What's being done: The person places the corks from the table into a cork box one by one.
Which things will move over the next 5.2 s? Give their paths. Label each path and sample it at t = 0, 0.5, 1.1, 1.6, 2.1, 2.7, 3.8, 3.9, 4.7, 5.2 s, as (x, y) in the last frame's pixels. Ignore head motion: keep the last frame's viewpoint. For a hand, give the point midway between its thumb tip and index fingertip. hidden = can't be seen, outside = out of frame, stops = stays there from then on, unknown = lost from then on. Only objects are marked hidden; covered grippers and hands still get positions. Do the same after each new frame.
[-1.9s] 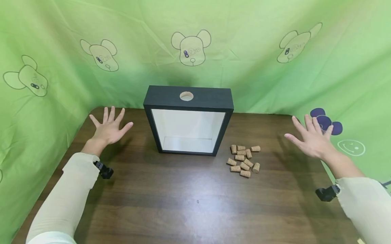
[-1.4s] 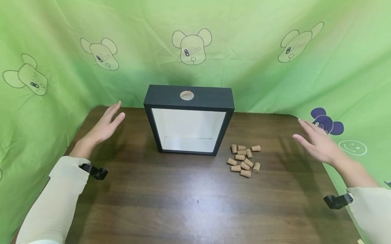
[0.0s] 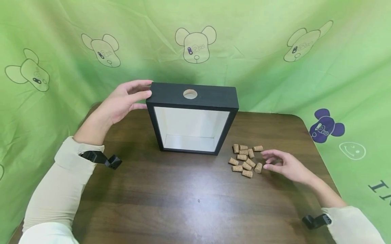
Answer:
tan wine cork: (258, 167) (258, 168) (258, 168) (259, 170) (261, 170) (271, 158) (282, 118) (281, 115) (262, 96) (242, 91)
right hand: (273, 160) (267, 168) (267, 169) (269, 170) (271, 170) (281, 160) (293, 121) (293, 118) (271, 99) (252, 93)

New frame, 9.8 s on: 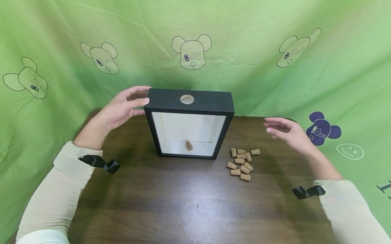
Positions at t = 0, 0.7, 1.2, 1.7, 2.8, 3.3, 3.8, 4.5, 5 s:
tan wine cork: (255, 152) (255, 152) (254, 153) (254, 153) (258, 151) (266, 145) (269, 135) (270, 121) (267, 111)
right hand: (276, 125) (269, 143) (262, 147) (261, 151) (266, 150) (273, 144) (277, 134) (279, 120) (276, 109)

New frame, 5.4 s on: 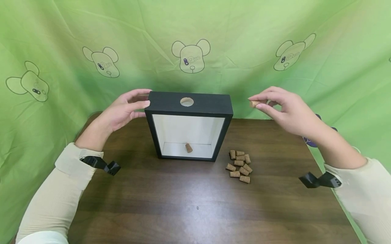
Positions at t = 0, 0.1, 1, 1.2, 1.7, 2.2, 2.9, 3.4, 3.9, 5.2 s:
tan wine cork: (254, 104) (250, 102) (220, 98) (217, 96) (215, 91) (204, 92) (192, 94) (189, 97) (183, 143) (183, 143)
right hand: (263, 104) (259, 102) (228, 97) (226, 96) (222, 89) (212, 91) (200, 94) (198, 96) (202, 95) (274, 122)

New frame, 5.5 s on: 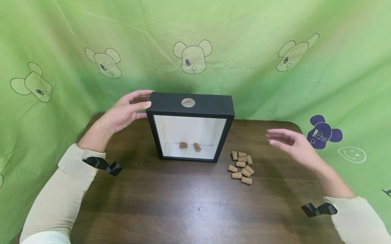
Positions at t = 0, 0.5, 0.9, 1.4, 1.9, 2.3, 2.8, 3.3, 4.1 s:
tan wine cork: (242, 155) (242, 155) (242, 155) (242, 155) (242, 155) (241, 154) (242, 154) (251, 149) (264, 137)
right hand: (278, 137) (272, 150) (265, 153) (257, 154) (252, 154) (250, 153) (251, 153) (258, 149) (271, 137)

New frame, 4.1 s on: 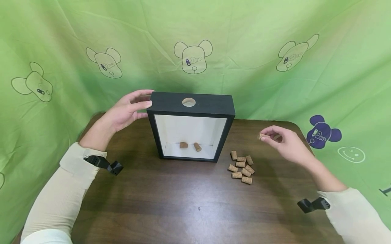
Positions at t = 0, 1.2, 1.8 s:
tan wine cork: (264, 137) (266, 113) (248, 103)
right hand: (271, 137) (274, 114) (254, 101)

